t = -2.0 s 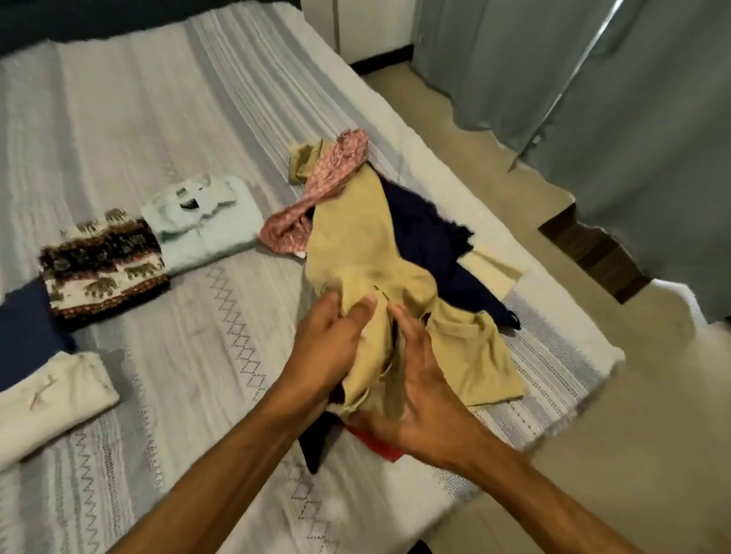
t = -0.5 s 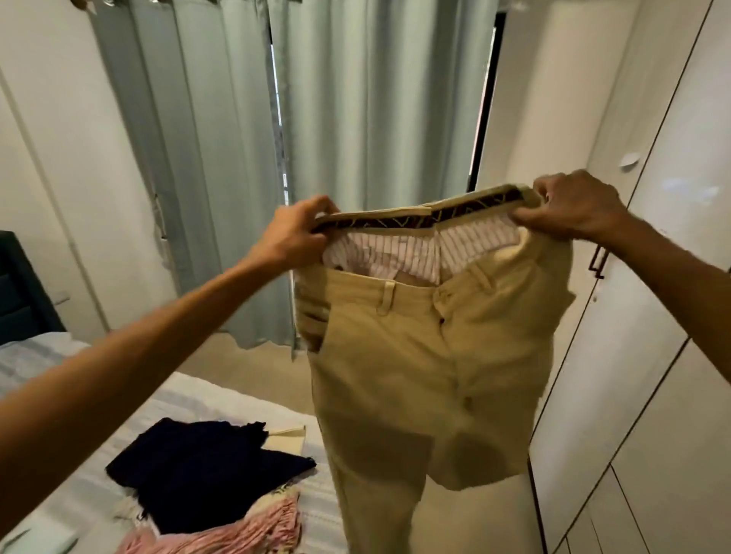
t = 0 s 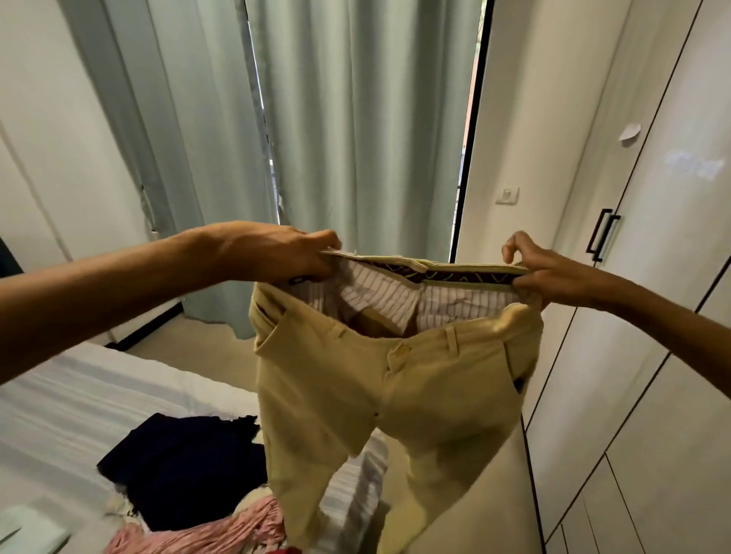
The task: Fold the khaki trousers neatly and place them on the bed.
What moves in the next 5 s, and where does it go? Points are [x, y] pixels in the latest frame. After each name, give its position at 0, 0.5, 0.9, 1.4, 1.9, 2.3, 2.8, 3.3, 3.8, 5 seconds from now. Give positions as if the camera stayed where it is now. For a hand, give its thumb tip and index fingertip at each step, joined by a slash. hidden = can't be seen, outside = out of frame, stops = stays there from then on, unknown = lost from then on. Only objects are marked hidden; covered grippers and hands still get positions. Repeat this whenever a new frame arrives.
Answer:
khaki trousers: [394, 383] [397, 405] [432, 415] [411, 367] [416, 424] [427, 434] [450, 395] [465, 381] [463, 375] [452, 332]
right hand: [512, 279]/[496, 272] [539, 349]/[552, 348] [542, 357]/[568, 354] [475, 290]/[489, 297] [433, 311]/[431, 320] [443, 367]/[431, 344] [463, 301]/[451, 284] [486, 291]/[473, 274] [496, 269]/[479, 260] [494, 288]/[482, 288]

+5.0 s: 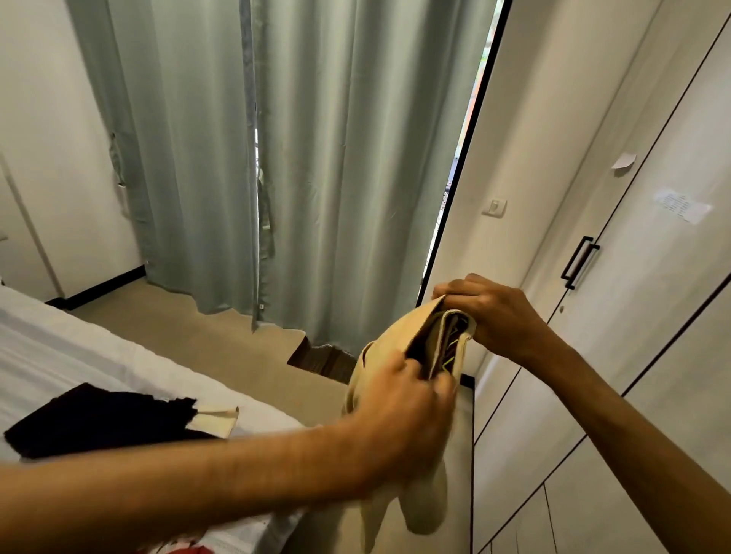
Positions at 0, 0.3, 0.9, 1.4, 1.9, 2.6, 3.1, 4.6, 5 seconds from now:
khaki trousers: [400, 348] [445, 381] [392, 411] [340, 306] outside outside outside outside outside
left hand: [464, 427]/[451, 403] [525, 543]/[538, 496] [382, 320]/[390, 283] [278, 172]/[286, 169] outside outside outside outside outside
right hand: [448, 309]/[435, 307] [497, 310]/[483, 287] [439, 300]/[421, 285] [348, 189]/[347, 182] outside outside outside outside outside

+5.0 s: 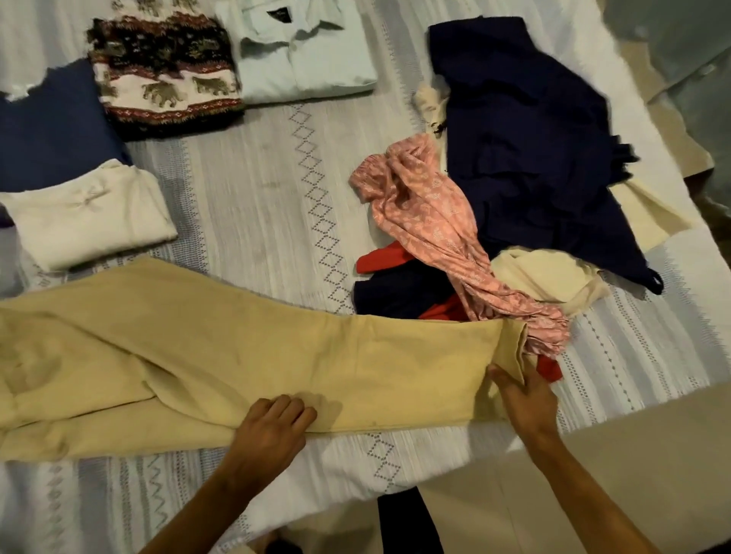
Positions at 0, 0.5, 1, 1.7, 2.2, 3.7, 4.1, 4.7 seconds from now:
khaki trousers: [251, 366] hidden hidden [199, 416] [310, 385] [260, 373] [194, 367] [138, 360]

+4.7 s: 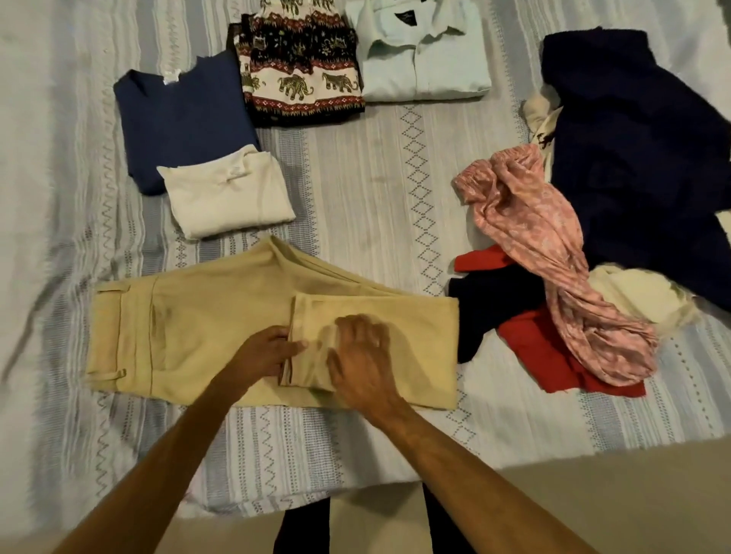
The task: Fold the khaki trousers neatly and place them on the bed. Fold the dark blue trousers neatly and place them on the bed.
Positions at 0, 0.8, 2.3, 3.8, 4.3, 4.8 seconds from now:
khaki trousers: [280, 326] [275, 332] [193, 320] [137, 261] [204, 311] [204, 311]
left hand: [310, 336]/[301, 338] [283, 336]/[270, 352] [127, 381]/[183, 371] [36, 303]/[86, 275] [168, 360]/[188, 365] [368, 327]/[372, 339]
right hand: [332, 359]/[342, 329] [417, 339]/[425, 339] [223, 333]/[247, 312] [216, 272]/[136, 275] [308, 340]/[307, 331] [399, 346]/[391, 335]

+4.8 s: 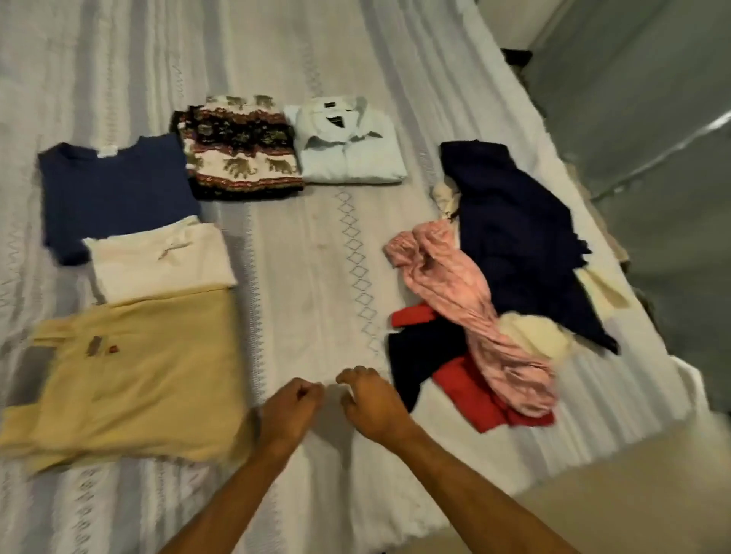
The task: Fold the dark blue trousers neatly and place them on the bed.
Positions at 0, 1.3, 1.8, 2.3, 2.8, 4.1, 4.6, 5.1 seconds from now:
dark blue trousers: [525, 240] [583, 220] [725, 123] [466, 345] hidden hidden hidden hidden
left hand: [318, 386]/[323, 398] [487, 302]/[470, 280] [485, 181]/[523, 217] [372, 406]/[387, 375] unknown
right hand: [351, 402]/[341, 392] [636, 187]/[629, 191] outside [355, 477]/[385, 392] unknown

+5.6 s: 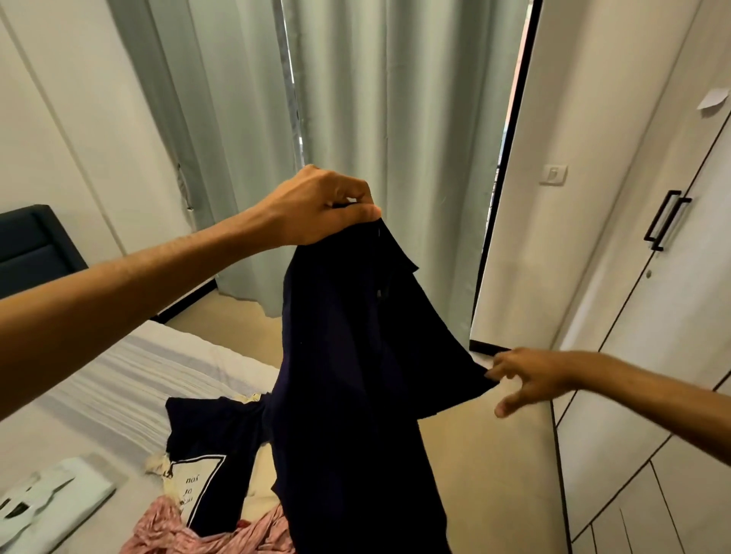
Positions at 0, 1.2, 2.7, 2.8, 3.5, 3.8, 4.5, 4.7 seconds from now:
dark blue trousers: [360, 383] [403, 358] [363, 373] [387, 377] [421, 328] [426, 357] [426, 397] [415, 384]
left hand: [379, 206]/[374, 216] [381, 255]/[386, 259] [341, 246]/[311, 252] [329, 285]/[324, 290] [330, 243]/[312, 249] [336, 264]/[326, 260] [444, 292]/[434, 290] [443, 307]/[439, 295]
right hand: [496, 414]/[489, 392] [562, 286]/[555, 301] [491, 326]/[511, 332] [496, 283]/[511, 299] [550, 227]/[546, 231] [521, 272]/[545, 277] [440, 292]/[439, 292] [431, 283]/[433, 298]

